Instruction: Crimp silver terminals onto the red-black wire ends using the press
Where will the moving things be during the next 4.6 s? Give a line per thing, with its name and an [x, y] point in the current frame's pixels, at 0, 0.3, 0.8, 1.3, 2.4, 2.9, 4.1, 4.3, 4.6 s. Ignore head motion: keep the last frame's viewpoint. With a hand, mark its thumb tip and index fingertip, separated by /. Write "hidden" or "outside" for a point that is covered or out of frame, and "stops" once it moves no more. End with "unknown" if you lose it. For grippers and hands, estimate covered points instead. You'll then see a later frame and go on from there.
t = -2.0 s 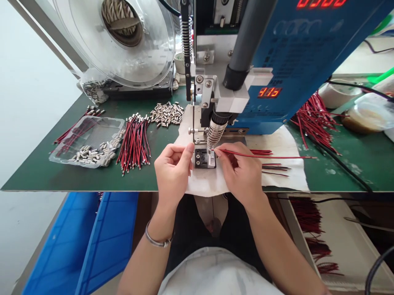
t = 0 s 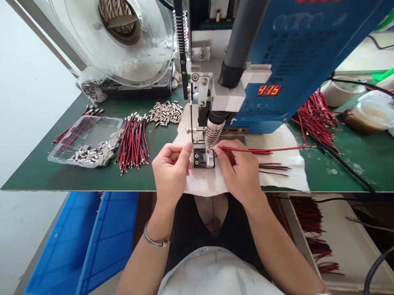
red-black wire: [261, 150] [261, 151] [260, 151] [261, 153] [265, 152] [260, 158] [262, 158] [233, 170] [220, 202]
silver terminal: hidden hidden hidden hidden hidden hidden [195, 153] [208, 170] [218, 190]
left hand: [195, 141]/[186, 156] [195, 141]/[187, 156] [196, 141]/[187, 156] [196, 140]/[187, 155] [192, 141]/[187, 155] [192, 142]/[187, 156] [193, 146]/[188, 149] [206, 165]/[203, 171] [219, 186]/[217, 192]
right hand: [218, 148]/[214, 151] [218, 148]/[213, 150] [217, 148]/[213, 149] [216, 149]/[212, 151] [224, 154]/[225, 167] [218, 160]/[217, 164] [228, 165]/[224, 182] [218, 189]/[225, 209] [211, 219]/[226, 232]

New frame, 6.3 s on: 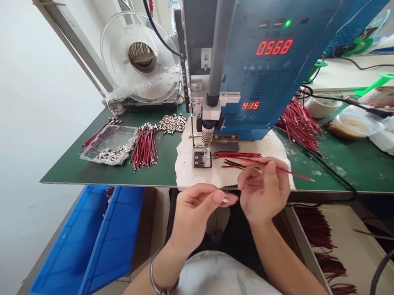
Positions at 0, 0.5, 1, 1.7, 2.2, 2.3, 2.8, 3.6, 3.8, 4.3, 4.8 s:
red-black wire: [276, 168] [247, 152] [237, 152] [241, 153] [241, 152] [241, 149] [245, 155] [245, 149] [248, 141] [248, 146] [240, 145]
silver terminal: [225, 200] [193, 143] [201, 149] [203, 151] stops
left hand: [220, 187]/[221, 194] [194, 138]/[189, 143] [202, 147]/[200, 151] [203, 149]/[202, 152] stops
right hand: [268, 163]/[259, 166] [257, 133]/[247, 151] [231, 147]/[228, 146] [227, 149]/[225, 152] [218, 155]/[225, 151] [216, 154]/[223, 150] [219, 151]/[223, 153] [217, 149]/[219, 145] [221, 148]/[225, 136] [217, 147]/[218, 148] [213, 148]/[215, 150]

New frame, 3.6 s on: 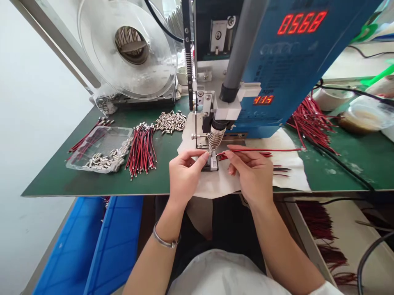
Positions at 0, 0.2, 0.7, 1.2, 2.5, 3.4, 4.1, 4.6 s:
red-black wire: [259, 150] [261, 140] [262, 147] [253, 146] [252, 154] [253, 153] stops
right hand: [226, 151]/[227, 146] [229, 150]/[232, 135] [225, 149]/[226, 149] [221, 150]/[223, 152] [220, 151]/[221, 155] stops

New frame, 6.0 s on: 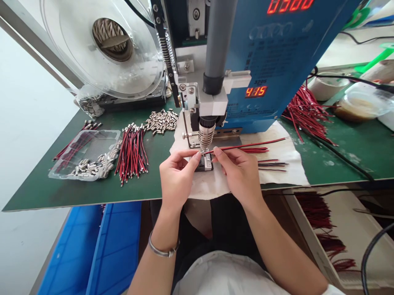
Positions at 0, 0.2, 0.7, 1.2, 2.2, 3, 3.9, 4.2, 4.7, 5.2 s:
red-black wire: [246, 146] [246, 147] [246, 146] [247, 146] [246, 145] [248, 154] [244, 149] [245, 149] [247, 152] [247, 153]

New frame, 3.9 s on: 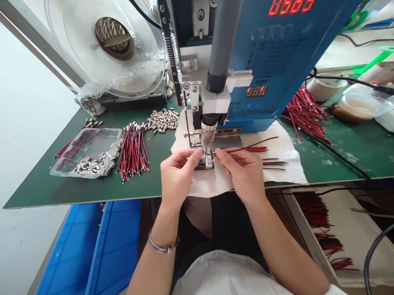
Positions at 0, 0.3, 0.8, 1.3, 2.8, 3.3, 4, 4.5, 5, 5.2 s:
red-black wire: [244, 147] [246, 148] [248, 150] [247, 151] [247, 154] [247, 150] [248, 182] [248, 195] [229, 180] [243, 182]
silver terminal: [204, 152] [203, 152] [204, 153] [204, 153] [204, 153] [204, 153] [198, 167] [200, 163] [187, 164] [210, 172]
left hand: [205, 149]/[200, 156] [201, 148]/[199, 155] [203, 152]/[201, 155] [203, 152]/[201, 156] [202, 153]/[201, 156] [203, 151]/[200, 155] [219, 180]/[222, 182] [227, 182]/[225, 182] [216, 173]/[215, 179] [228, 179]/[230, 182]
right hand: [214, 152]/[215, 154] [216, 148]/[214, 153] [216, 149]/[213, 154] [211, 153]/[213, 155] [213, 156]/[209, 153] [215, 152]/[214, 153] [218, 175]/[215, 169] [231, 188]/[221, 170] [229, 208]/[230, 218] [231, 189]/[225, 175]

